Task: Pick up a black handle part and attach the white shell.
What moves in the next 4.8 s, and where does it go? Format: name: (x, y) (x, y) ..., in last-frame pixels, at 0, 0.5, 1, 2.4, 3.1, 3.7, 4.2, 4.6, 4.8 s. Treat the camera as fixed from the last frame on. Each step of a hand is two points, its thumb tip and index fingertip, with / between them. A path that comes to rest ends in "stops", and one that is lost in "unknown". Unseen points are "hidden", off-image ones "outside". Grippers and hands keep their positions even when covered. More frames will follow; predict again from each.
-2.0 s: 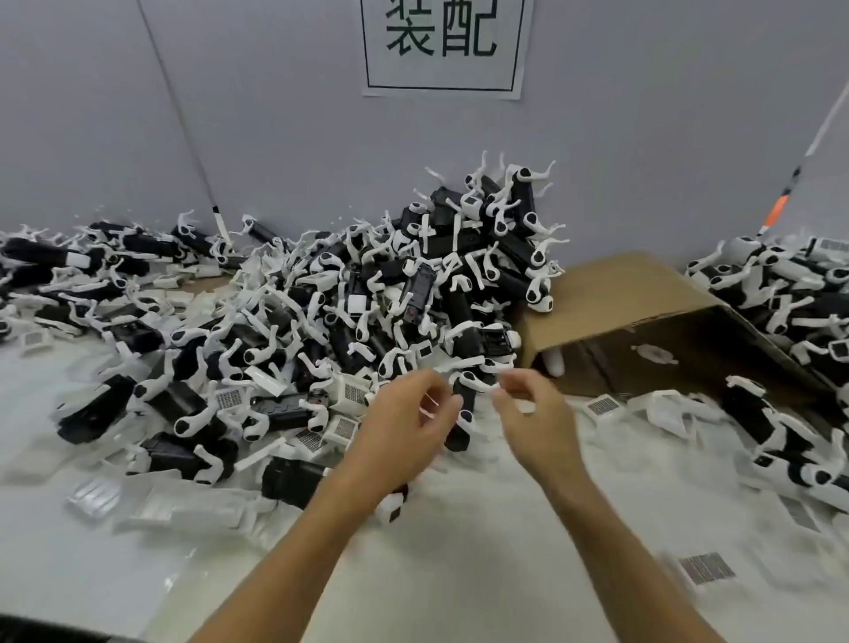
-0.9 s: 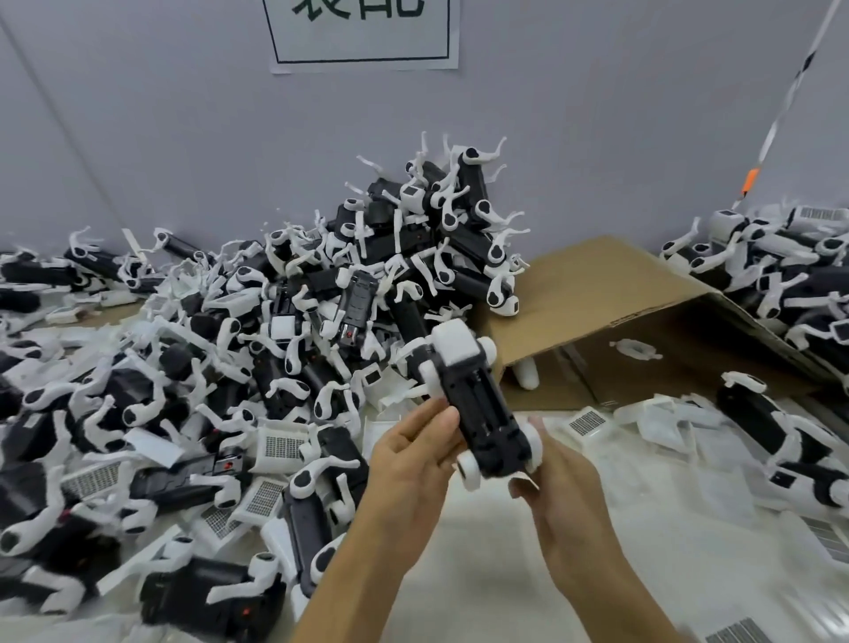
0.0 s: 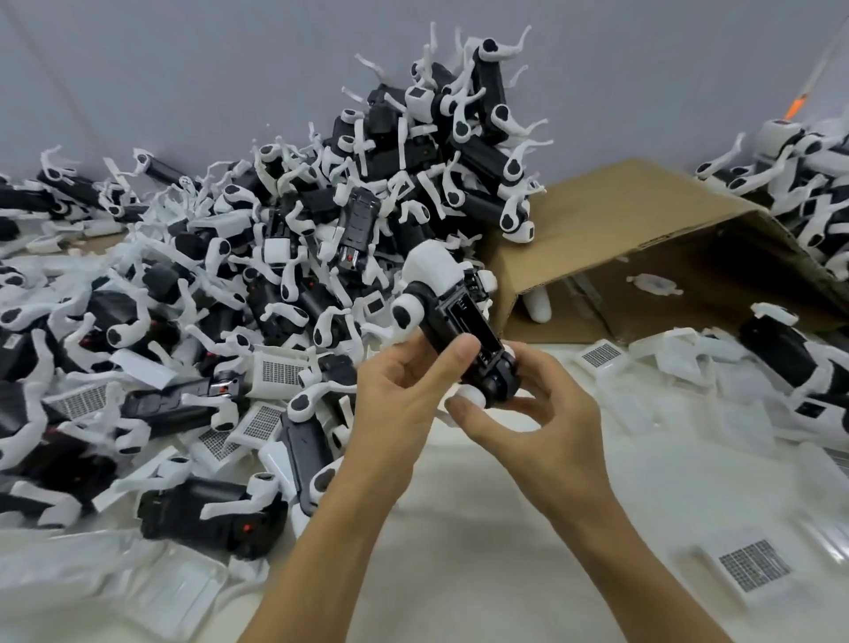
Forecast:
black handle part with white legs: (458, 331) (469, 332) (462, 357) (473, 342) (465, 355) (455, 352) (464, 354) (461, 358) (457, 357)
left hand: (470, 338)/(477, 324) (471, 338)/(482, 320) (488, 381)/(476, 343) (486, 369)/(462, 323) (456, 324)/(469, 338) (447, 319)/(462, 328) (454, 324)/(470, 335) (456, 325)/(469, 330) (448, 324)/(462, 331)
right hand: (452, 408)/(482, 351) (484, 395)/(470, 372) (557, 370)/(544, 313) (626, 334)/(536, 323) (475, 398)/(473, 348) (473, 420)/(460, 360) (475, 422)/(465, 363) (475, 412)/(460, 359) (473, 420)/(460, 359)

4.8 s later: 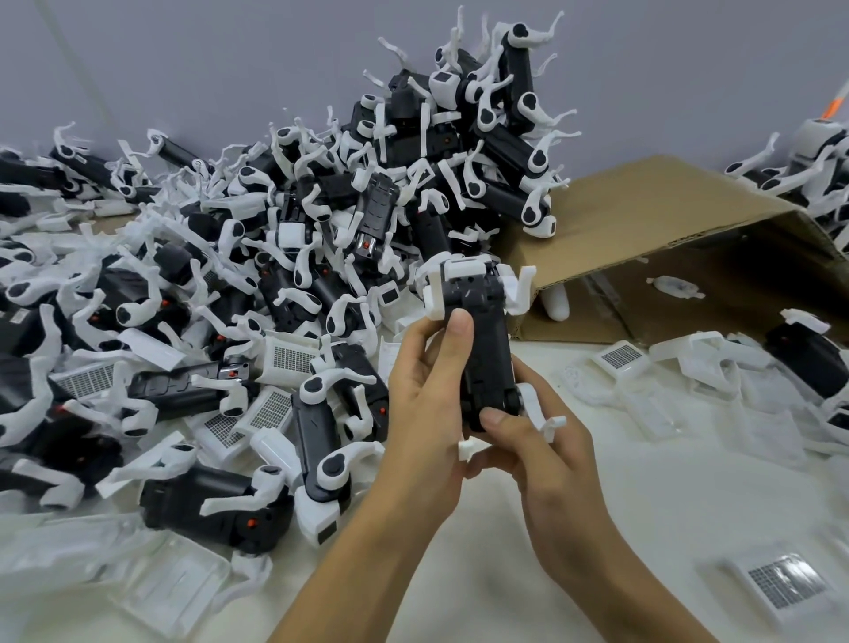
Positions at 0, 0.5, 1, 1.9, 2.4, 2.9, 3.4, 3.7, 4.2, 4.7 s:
black handle part with white legs: (483, 349) (488, 349) (458, 330) (495, 336) (526, 375) (516, 370) (533, 379) (540, 374) (552, 371) (560, 376)
white shell with grid panel: (784, 582) (784, 582) (784, 582) (568, 330) (561, 384) (547, 361) (562, 386) (557, 380) (560, 383) (568, 387)
left hand: (475, 313)/(488, 322) (483, 318)/(498, 322) (467, 309)/(499, 317) (504, 340)/(504, 316) (530, 389)/(530, 354) (502, 348)/(532, 347) (518, 363)/(551, 367) (527, 362)/(568, 352) (558, 384)/(558, 356) (556, 382)/(561, 355)
right hand: (496, 416)/(481, 353) (498, 420)/(486, 353) (532, 425)/(524, 313) (563, 359)/(562, 309) (588, 342)/(534, 391) (531, 408)/(542, 337) (566, 395)/(575, 338) (557, 390)/(566, 331) (563, 383)/(534, 346) (575, 361)/(537, 356)

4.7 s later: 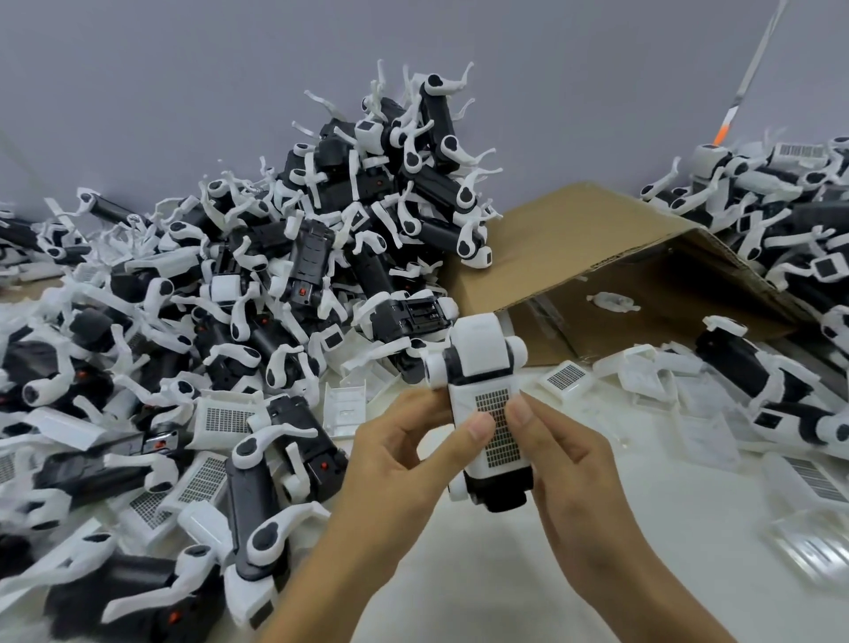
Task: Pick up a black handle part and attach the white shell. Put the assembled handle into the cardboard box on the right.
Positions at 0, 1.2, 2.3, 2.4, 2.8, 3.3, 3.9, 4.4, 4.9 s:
black handle part with white legs: (487, 414) outside hidden hidden hidden hidden hidden hidden hidden
black handle part with white legs: (309, 262) (309, 262) (371, 253) (434, 302) (426, 351) (429, 372) (446, 395) (465, 411) (413, 357)
left hand: (481, 421)/(490, 391) (397, 377)/(410, 376) (328, 272)/(347, 252) (380, 330)/(404, 309) (444, 372)/(427, 346) (444, 393)/(445, 365) (411, 414)/(434, 345) (411, 431)/(451, 368) (415, 385)/(383, 346)
right hand: (495, 399)/(465, 395) (528, 303)/(525, 309) (413, 337)/(411, 325) (402, 354)/(422, 306) (418, 435)/(463, 337) (419, 456)/(447, 397) (434, 458)/(492, 334) (436, 454)/(472, 361) (571, 397)/(506, 346)

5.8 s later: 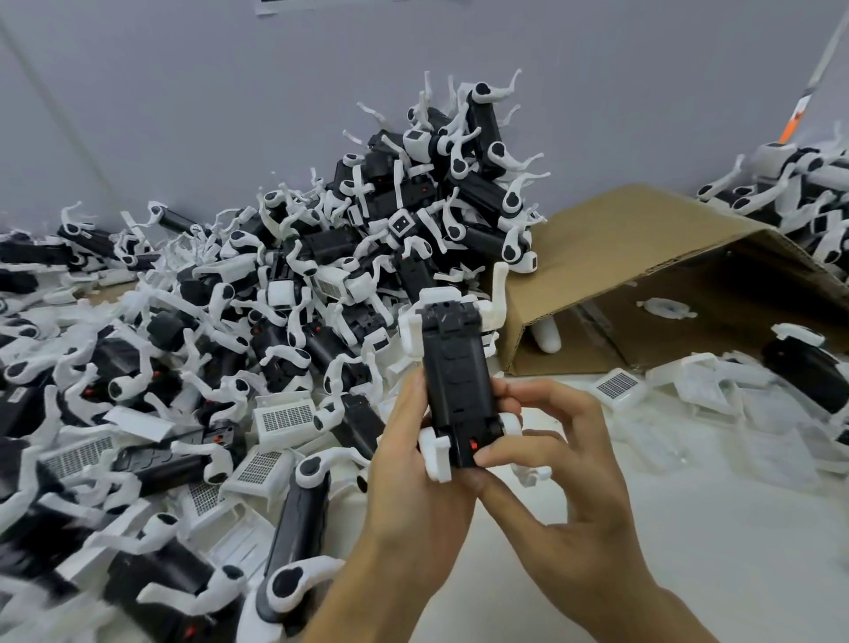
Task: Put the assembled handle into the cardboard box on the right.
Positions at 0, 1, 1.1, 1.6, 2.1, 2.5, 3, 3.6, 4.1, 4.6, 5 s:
black handle part with white legs: (458, 378) (452, 379) (453, 377) (419, 397) (458, 383) (481, 391) (467, 387) (474, 394) (467, 384) (480, 400) (491, 401)
white shell with grid panel: (617, 387) (617, 387) (617, 387) (617, 387) (617, 387) (617, 387) (651, 358) (524, 414) (523, 446) (508, 393) (512, 402)
left hand: (434, 367)/(494, 375) (428, 380)/(482, 376) (427, 382)/(481, 373) (491, 394)/(469, 386) (485, 390)/(481, 389) (472, 389)/(488, 398) (464, 385)/(477, 403) (482, 403)/(496, 386) (481, 379)/(486, 404) (482, 403)/(505, 403) (486, 401)/(522, 407)
right hand: (469, 476)/(479, 454) (461, 477)/(466, 448) (463, 473)/(468, 443) (457, 483)/(488, 391) (505, 430)/(487, 410) (620, 403)/(598, 365) (611, 382)/(644, 319) (527, 451)/(507, 362) (507, 488)/(499, 411) (515, 445)/(511, 388) (513, 447)/(520, 371)

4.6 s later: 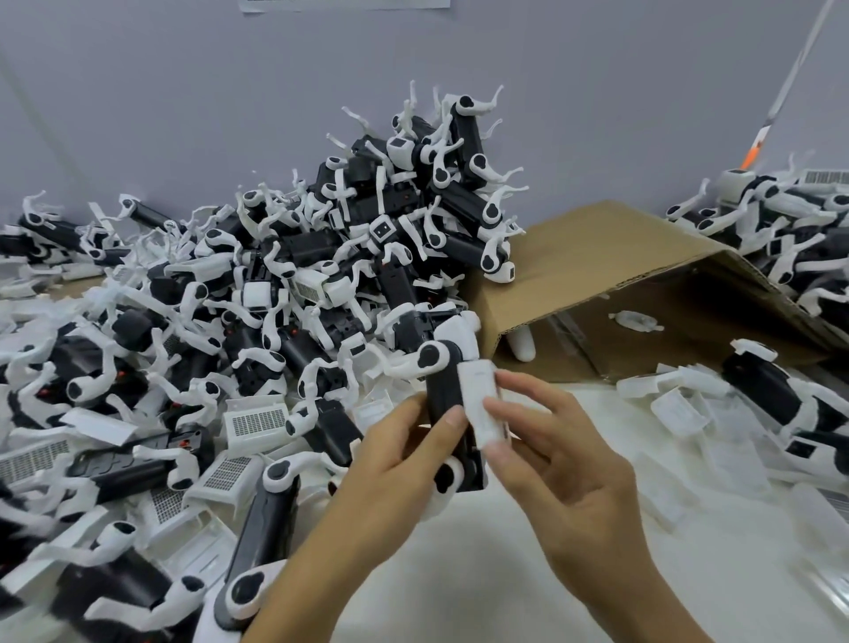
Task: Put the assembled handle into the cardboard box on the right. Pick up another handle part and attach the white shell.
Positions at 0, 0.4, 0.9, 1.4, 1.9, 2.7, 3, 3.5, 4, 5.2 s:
black handle part with white legs: (452, 408) (463, 409) (472, 407) (507, 422) (474, 399) outside hidden hidden hidden hidden
white shell with grid panel: (482, 402) (485, 411) (472, 421) (507, 433) (475, 408) hidden hidden hidden hidden hidden
black handle part with white legs: (336, 431) (336, 431) (336, 431) (336, 431) (336, 431) (350, 445) (364, 460) (406, 455) (411, 383) (454, 432)
left hand: (456, 411)/(479, 411) (460, 409)/(495, 416) (473, 417)/(473, 388) (504, 458)/(507, 410) (475, 411)/(476, 380) (352, 378)/(342, 390) (348, 490)/(307, 472) (366, 448)/(369, 452) (464, 437)/(460, 377) (439, 454)/(452, 369)
right hand: (487, 453)/(484, 397) (485, 455)/(493, 380) (512, 410)/(505, 377) (529, 410)/(496, 413) (487, 418)/(490, 389) (538, 349)/(532, 356) (441, 456)/(434, 482) (365, 579)/(390, 436) (461, 453)/(474, 393) (426, 505)/(493, 365)

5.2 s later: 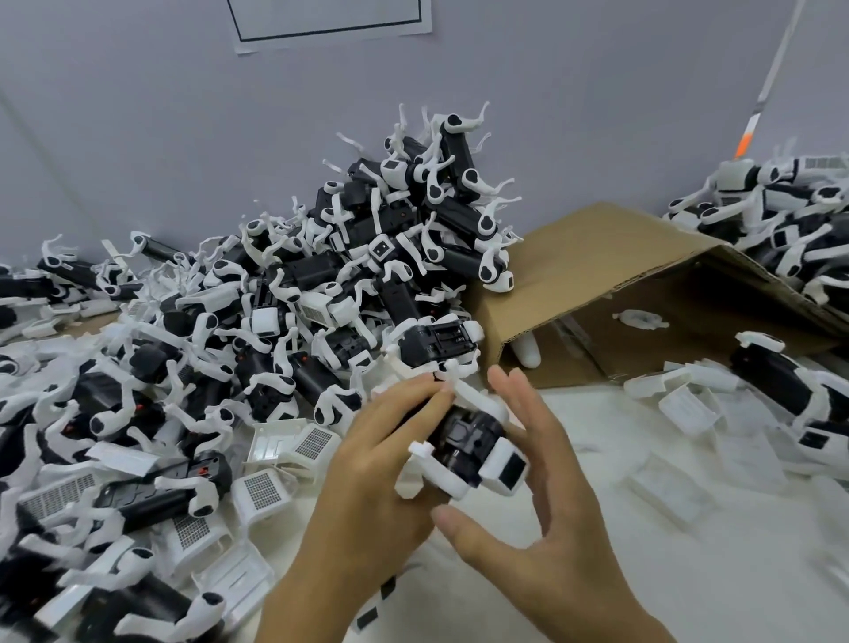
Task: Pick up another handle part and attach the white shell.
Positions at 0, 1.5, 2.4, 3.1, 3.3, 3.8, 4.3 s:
black handle part with white legs: (462, 444) (444, 400) (441, 402) (439, 400) (437, 399) (437, 402) (412, 405)
left hand: (449, 467)/(454, 383) (422, 414)/(478, 397) (414, 411)/(479, 403) (414, 406)/(469, 389) (408, 399)/(465, 391) (412, 402)/(474, 407) (414, 402)/(393, 369)
right hand: (437, 518)/(493, 377) (440, 506)/(449, 463) (444, 501)/(447, 471) (443, 494)/(458, 430) (450, 498)/(461, 481) (440, 499)/(444, 466) (493, 462)/(466, 421)

